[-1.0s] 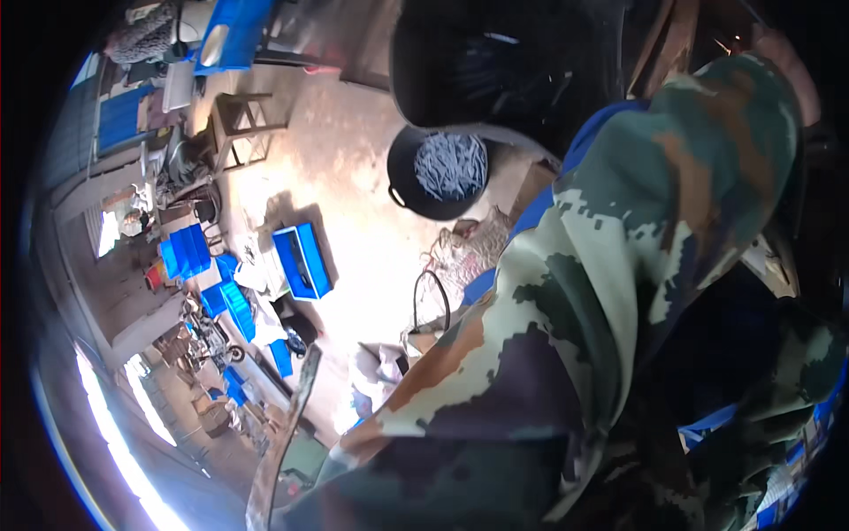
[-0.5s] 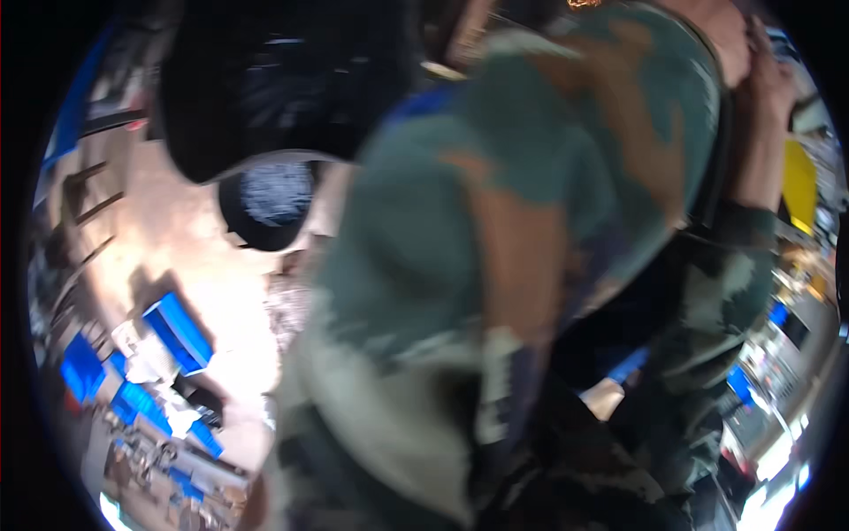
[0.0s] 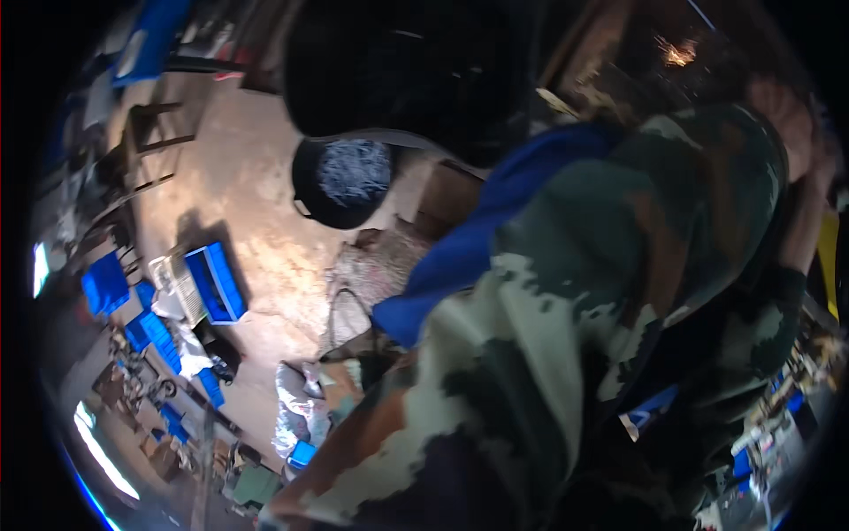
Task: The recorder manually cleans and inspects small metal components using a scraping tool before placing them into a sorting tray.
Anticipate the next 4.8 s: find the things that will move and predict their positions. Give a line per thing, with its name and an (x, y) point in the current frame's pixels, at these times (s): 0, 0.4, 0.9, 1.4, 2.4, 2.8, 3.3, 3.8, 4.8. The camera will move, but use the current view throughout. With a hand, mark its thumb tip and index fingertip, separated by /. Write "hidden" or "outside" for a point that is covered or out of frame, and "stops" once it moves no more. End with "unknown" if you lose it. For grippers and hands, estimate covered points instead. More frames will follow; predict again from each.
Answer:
few dark metal strips: hidden hidden hidden hidden hidden hidden hidden (428, 61) (395, 79)
left hand: (791, 122)/(777, 104) (814, 126)/(791, 107) (437, 58)/(431, 53) (443, 92)/(425, 77) (407, 60)/(415, 36) (386, 43)/(390, 23) (429, 89)/(459, 68) (443, 103)/(459, 89) (383, 86)/(399, 72)

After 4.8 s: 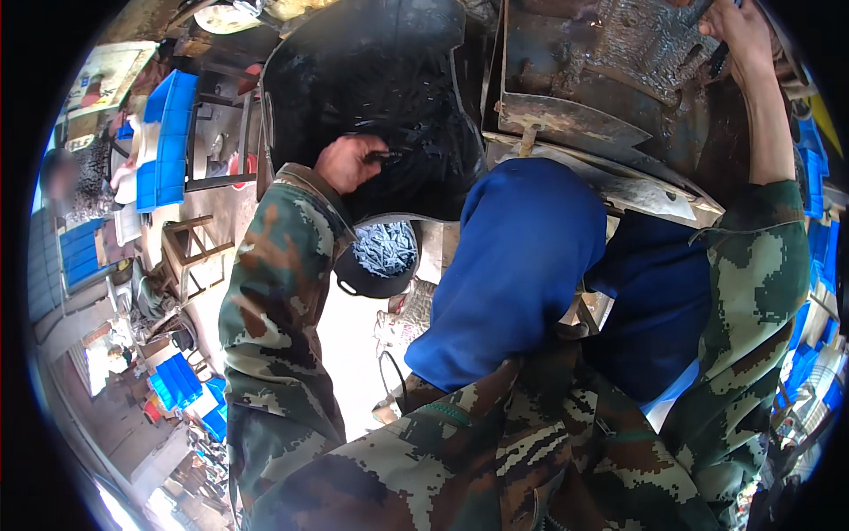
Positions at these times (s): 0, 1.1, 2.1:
few dark metal strips: (385, 157) (396, 147) (376, 114)
left hand: (377, 166)/(385, 150) (393, 177)/(409, 152) (381, 124)/(378, 128)

